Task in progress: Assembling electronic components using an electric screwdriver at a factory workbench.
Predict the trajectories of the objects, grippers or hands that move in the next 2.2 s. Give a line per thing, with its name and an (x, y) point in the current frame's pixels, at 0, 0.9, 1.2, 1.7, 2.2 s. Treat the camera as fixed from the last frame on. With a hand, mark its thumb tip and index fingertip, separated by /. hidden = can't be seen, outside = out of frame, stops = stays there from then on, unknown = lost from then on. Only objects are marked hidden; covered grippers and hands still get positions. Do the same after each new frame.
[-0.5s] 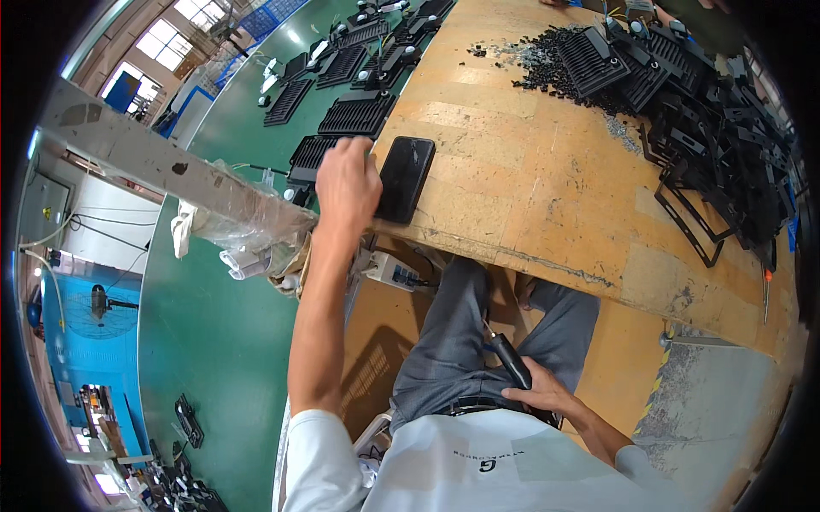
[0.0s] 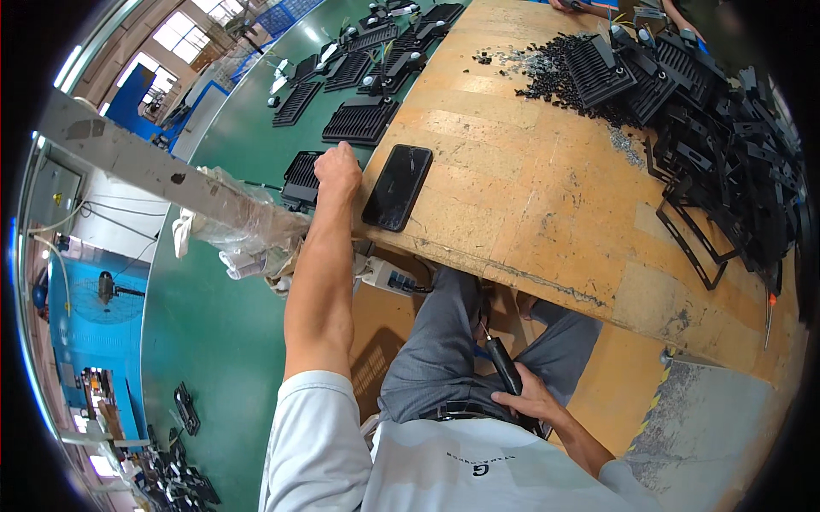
black electric screwdriver: (504, 365) (505, 368) (499, 365) (485, 364) (495, 364)
black ribbed lamp housing: (305, 178) (322, 184) (242, 285) (186, 386) (186, 368)
left hand: (350, 161)/(348, 152) (336, 177)/(324, 149) (322, 206)/(314, 178) (194, 359)/(194, 362) (407, 142)/(403, 133)
right hand: (493, 397)/(504, 369) (491, 400)/(512, 374) (486, 395)/(508, 368) stops

